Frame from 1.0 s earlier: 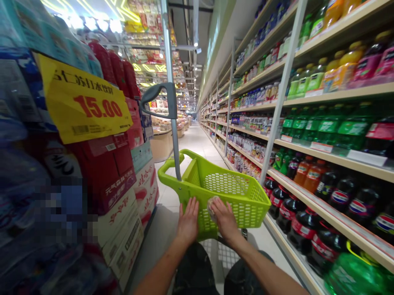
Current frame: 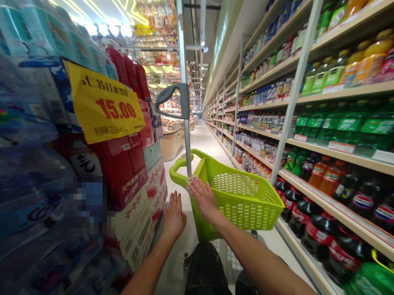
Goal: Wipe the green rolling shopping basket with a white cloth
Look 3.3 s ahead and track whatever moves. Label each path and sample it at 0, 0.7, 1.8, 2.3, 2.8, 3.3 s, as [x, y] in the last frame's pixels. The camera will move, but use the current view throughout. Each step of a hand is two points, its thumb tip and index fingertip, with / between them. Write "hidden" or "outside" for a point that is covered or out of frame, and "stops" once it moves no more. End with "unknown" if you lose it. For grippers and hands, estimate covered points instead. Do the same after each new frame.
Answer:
white cloth: [191, 183] [219, 210] [261, 198] [276, 210] [279, 215] [265, 196]
left hand: [180, 214]/[179, 195] [200, 215]/[205, 195] [247, 221]/[250, 203] [265, 229]/[266, 209] [259, 224]/[263, 205] [221, 204]/[222, 189]
right hand: [196, 197]/[189, 189] [224, 211]/[215, 207] [268, 214]/[259, 202] [287, 224]/[274, 213] [289, 225]/[275, 213] [266, 204]/[257, 196]

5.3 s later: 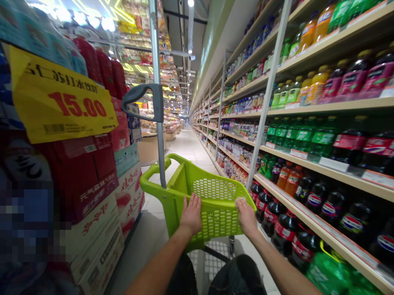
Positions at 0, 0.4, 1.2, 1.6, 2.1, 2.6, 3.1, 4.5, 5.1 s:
white cloth: [239, 201] [238, 201] [215, 199] [213, 198] [199, 196] [172, 187] [166, 205] [163, 135] [166, 149]
left hand: [201, 219]/[200, 198] [202, 221]/[200, 199] [202, 220]/[201, 198] [201, 218]/[201, 199] [187, 214]/[191, 197] [158, 203]/[160, 184] [140, 220]/[145, 198] [157, 201]/[158, 179] [162, 200]/[162, 180]
right hand: [240, 210]/[232, 202] [240, 210]/[232, 201] [224, 212]/[214, 203] [217, 208]/[209, 200] [204, 206]/[197, 197] [175, 199]/[169, 189] [168, 219]/[160, 214] [170, 155]/[161, 149] [174, 162]/[167, 156]

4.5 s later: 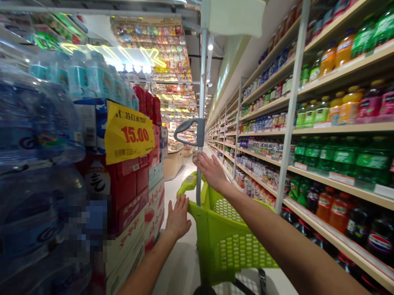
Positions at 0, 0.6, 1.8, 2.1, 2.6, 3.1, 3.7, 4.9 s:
green rolling shopping basket: [229, 225] [231, 227] [242, 219] [241, 219] [247, 218] [247, 221] [246, 223] [247, 227]
white cloth: [196, 157] [199, 169] [217, 200] [223, 173] [228, 203] [245, 209] [261, 213] [274, 214]
left hand: [188, 221]/[188, 197] [192, 220]/[192, 199] [214, 221]/[214, 201] [220, 223]/[218, 201] [212, 220]/[214, 199] [235, 216]/[233, 207] [247, 226]/[242, 207] [245, 219]/[237, 203]
right hand: [203, 175]/[194, 169] [206, 182]/[199, 176] [227, 207]/[216, 203] [230, 188]/[220, 182] [235, 217]/[225, 207] [250, 219]/[240, 209] [270, 233]/[256, 217] [281, 230]/[266, 216]

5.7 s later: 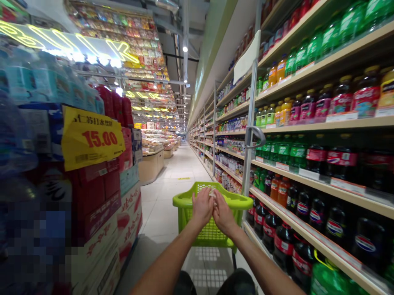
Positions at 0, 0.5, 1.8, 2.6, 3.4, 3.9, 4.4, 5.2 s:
white cloth: [212, 194] [198, 203] [211, 202] [223, 201] [217, 201] [212, 204] [216, 204] [227, 203]
left hand: [212, 199]/[213, 191] [196, 199]/[199, 196] [207, 202]/[212, 195] [223, 202]/[224, 198] [216, 204]/[219, 198] [209, 203]/[213, 196] [210, 205]/[214, 198] [224, 207]/[228, 201]
right hand: [217, 208]/[214, 191] [226, 214]/[226, 196] [228, 215]/[222, 198] [242, 202]/[245, 188] unknown

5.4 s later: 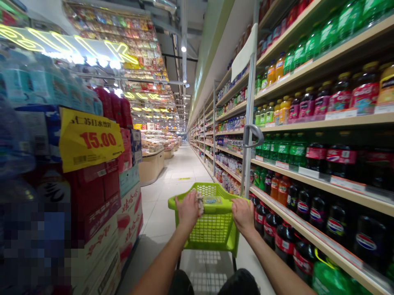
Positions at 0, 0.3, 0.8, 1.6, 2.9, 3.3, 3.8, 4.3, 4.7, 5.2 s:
white cloth: [199, 204] [227, 203] [213, 203] [199, 203] [184, 205] [215, 203] [214, 204] [213, 201] [208, 201] [190, 200]
left hand: [198, 201]/[201, 194] [222, 203]/[225, 199] [207, 206]/[213, 199] [194, 205]/[198, 197] [183, 203]/[186, 194] [208, 206]/[213, 199] [208, 209]/[213, 201] [206, 204]/[211, 197] [202, 205]/[207, 197] [186, 202]/[190, 192]

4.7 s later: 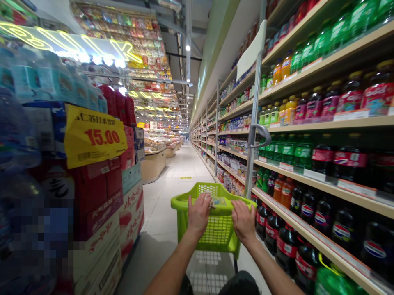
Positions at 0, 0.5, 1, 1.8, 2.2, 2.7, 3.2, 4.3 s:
white cloth: [210, 201] [192, 199] [196, 200] [201, 207] [230, 198] [225, 195] [234, 196] [246, 199]
left hand: [204, 205]/[209, 197] [188, 201]/[192, 191] [189, 203]/[194, 194] [201, 217]/[197, 195] [203, 215]/[198, 198] [208, 214]/[206, 198] [205, 214]/[204, 199] [205, 213]/[204, 198]
right hand: [234, 209]/[231, 202] [234, 210]/[231, 202] [235, 210]/[232, 202] [200, 209]/[200, 198] [230, 205]/[226, 199] [228, 208]/[223, 201] [237, 208]/[231, 199] [246, 207]/[242, 196]

